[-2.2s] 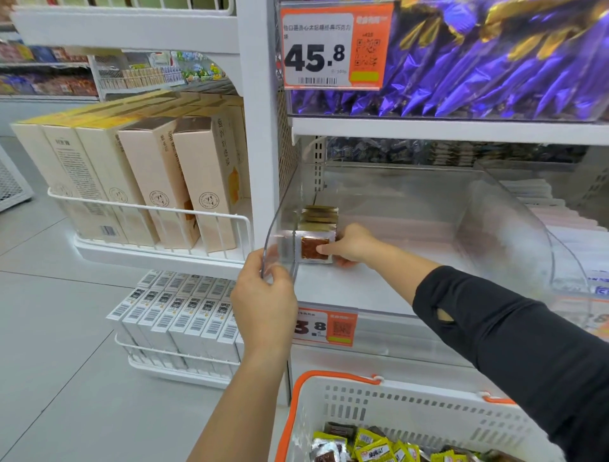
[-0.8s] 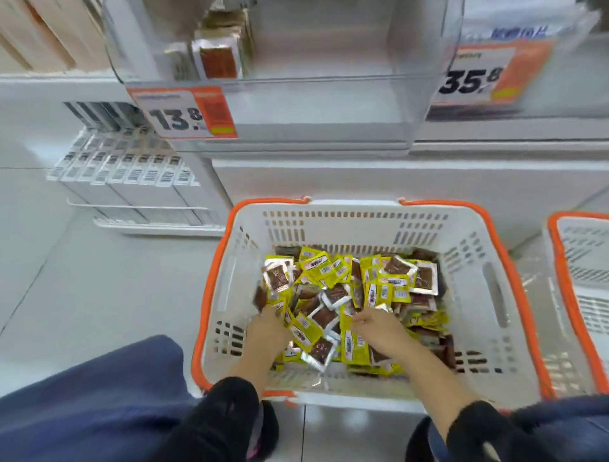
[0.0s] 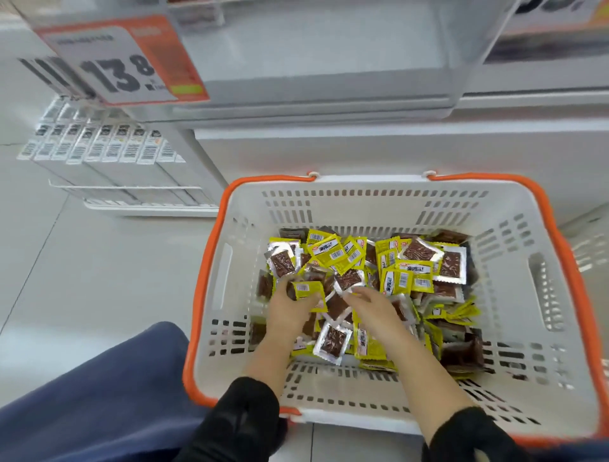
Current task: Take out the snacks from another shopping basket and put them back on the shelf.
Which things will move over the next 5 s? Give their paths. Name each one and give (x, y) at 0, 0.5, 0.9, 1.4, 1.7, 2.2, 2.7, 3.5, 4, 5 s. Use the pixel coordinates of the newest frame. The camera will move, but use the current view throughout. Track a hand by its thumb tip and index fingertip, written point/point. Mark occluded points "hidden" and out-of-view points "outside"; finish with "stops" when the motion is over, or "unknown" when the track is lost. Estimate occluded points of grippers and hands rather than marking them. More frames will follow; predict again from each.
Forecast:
handful of silver and yellow snack packets: (309, 294) (353, 293) (346, 309) (366, 319) (376, 317) (377, 307) (354, 301) (370, 294) (399, 297) (361, 309)
left hand: (319, 291)/(302, 276) (373, 312)/(346, 271) (365, 325)/(352, 276) (374, 323)/(350, 275) (383, 352)/(361, 278) (358, 320)/(337, 266) (370, 321)/(337, 249) (339, 278)/(332, 258) (356, 309)/(343, 263) (358, 300)/(366, 290)
right hand: (341, 291)/(346, 287) (376, 281)/(379, 288) (370, 305)/(366, 302) (379, 292)/(385, 276) (383, 297)/(375, 290) (401, 293)/(400, 281) (354, 316)/(372, 287) (397, 283)/(400, 264) (401, 290)/(406, 273) (385, 306)/(374, 296)

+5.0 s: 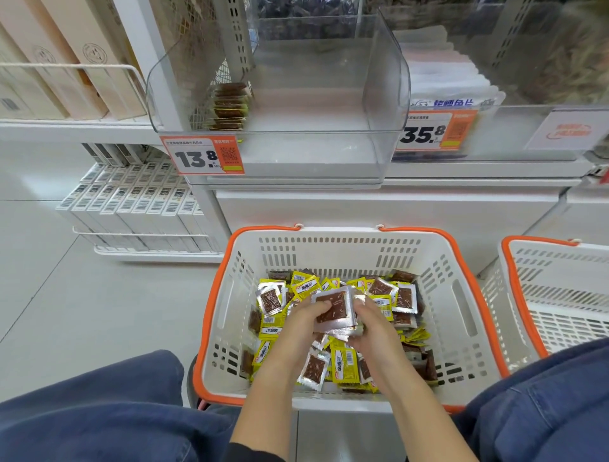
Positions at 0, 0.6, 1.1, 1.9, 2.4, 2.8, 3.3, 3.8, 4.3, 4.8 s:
handful of silver and yellow snack packets: (335, 311) (334, 308) (330, 304) (262, 107) (227, 141) (228, 135) (235, 124) (232, 122) (232, 132) (225, 131)
left hand: (332, 304)/(338, 299) (328, 299)/(342, 296) (315, 296)/(330, 294) (260, 64)/(266, 62) (156, 103)/(162, 96) (157, 109)/(168, 101) stops
right hand: (351, 308)/(343, 298) (345, 302)/(340, 287) (347, 295)/(338, 277) (245, 116)/(242, 93) (224, 149)/(232, 142) (219, 138)/(217, 114) (226, 125)/(256, 86) (222, 124)/(251, 115) (224, 133)/(245, 124) (227, 117)/(247, 106)

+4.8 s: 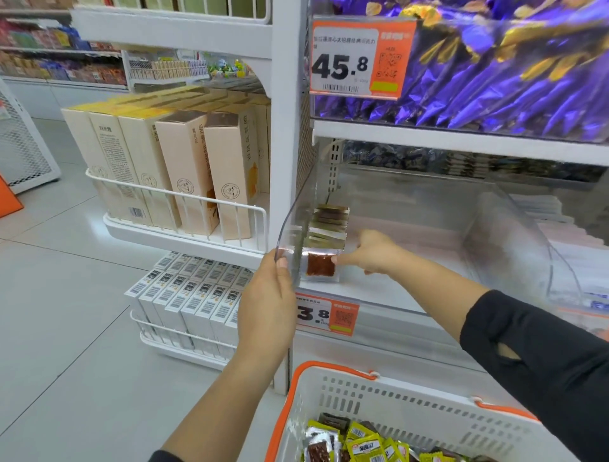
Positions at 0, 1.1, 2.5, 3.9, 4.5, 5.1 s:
handful of silver and yellow snack packets: (321, 264) hidden hidden (334, 268) stops
left hand: (284, 257)/(285, 244) outside/(317, 455) outside/(377, 443) outside outside outside
right hand: (332, 259)/(349, 245) outside (439, 461)/(449, 459) outside outside outside

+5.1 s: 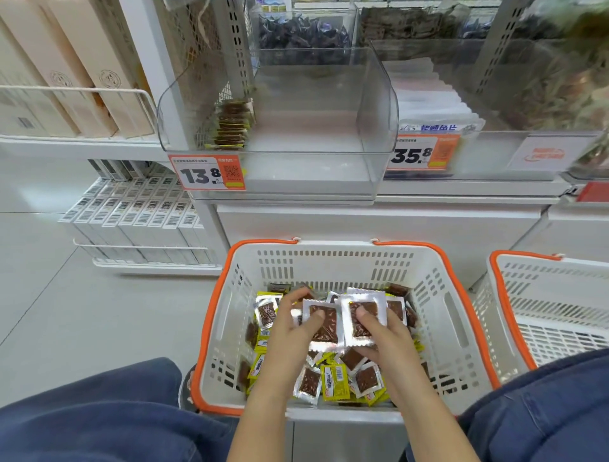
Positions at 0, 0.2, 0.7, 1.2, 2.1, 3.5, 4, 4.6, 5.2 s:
handful of silver and yellow snack packets: (344, 322) (345, 320) (352, 320) (332, 302) (265, 140) (246, 150) (227, 147) (228, 151) (228, 157)
left hand: (323, 310)/(314, 285) (326, 302)/(311, 285) (287, 304)/(278, 292) (333, 298)/(325, 278) (168, 110)/(160, 97) (211, 118)/(227, 109) (176, 129)/(147, 101) (174, 135)/(171, 115) (174, 134)/(176, 118)
right hand: (356, 308)/(357, 298) (361, 309)/(366, 291) (357, 310)/(369, 295) (329, 289)/(348, 269) (263, 152)/(255, 129) (240, 162)/(256, 144) (216, 149)/(236, 147) (225, 158)/(223, 135) (213, 154)/(254, 128)

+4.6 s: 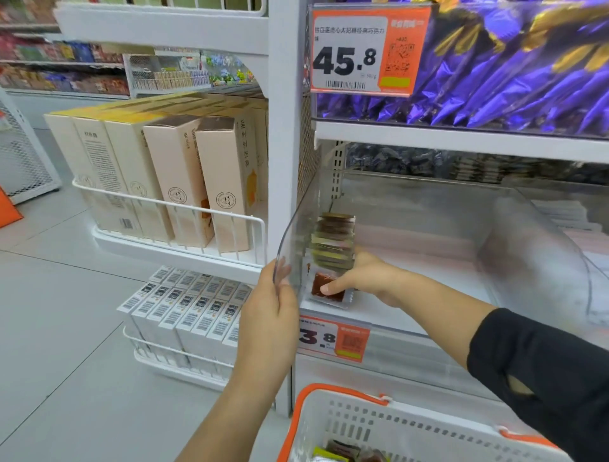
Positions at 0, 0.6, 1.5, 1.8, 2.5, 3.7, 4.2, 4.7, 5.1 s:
left hand: (284, 277)/(282, 248) (285, 276)/(288, 252) (284, 275)/(289, 253) (284, 278)/(291, 255) (284, 276)/(296, 257) outside outside outside outside
right hand: (324, 293)/(325, 263) (311, 286)/(354, 251) (315, 297)/(326, 291) (319, 300)/(326, 295) (359, 195)/(341, 225) outside outside outside outside

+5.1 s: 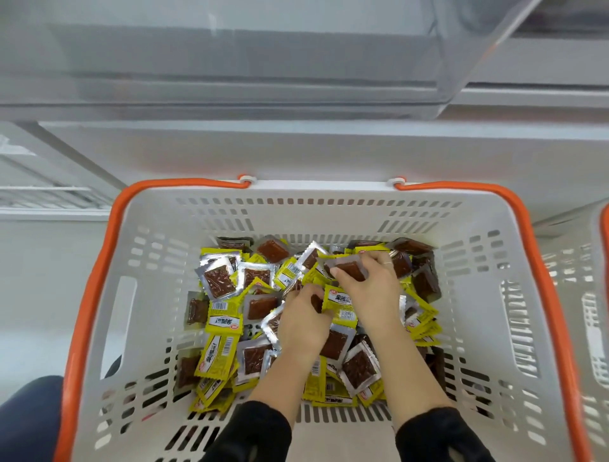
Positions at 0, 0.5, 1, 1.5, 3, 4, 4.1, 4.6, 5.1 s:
bunch of silver-edged brown snack packets: (348, 270) (363, 312) (366, 395) (361, 380) (344, 447) outside outside (357, 442) (294, 443)
small bunch of yellow-backed snack packets: (316, 301) (277, 302) (317, 429) (305, 429) (203, 411) (227, 420) (231, 407) (277, 437) (261, 448)
left hand: (331, 306)/(324, 295) (278, 311)/(246, 285) (317, 453)/(350, 401) (314, 413)/(272, 346) (203, 391)/(210, 369) (223, 386)/(237, 380) (216, 376)/(219, 346) (286, 406)/(272, 387) (248, 369)/(270, 353)
right hand: (334, 267)/(346, 262) (355, 289)/(358, 289) (373, 362)/(348, 352) (349, 385)/(347, 356) (344, 434)/(339, 378) (335, 459)/outside (355, 445)/(342, 422) (343, 421)/(339, 377) (235, 457)/(242, 387)

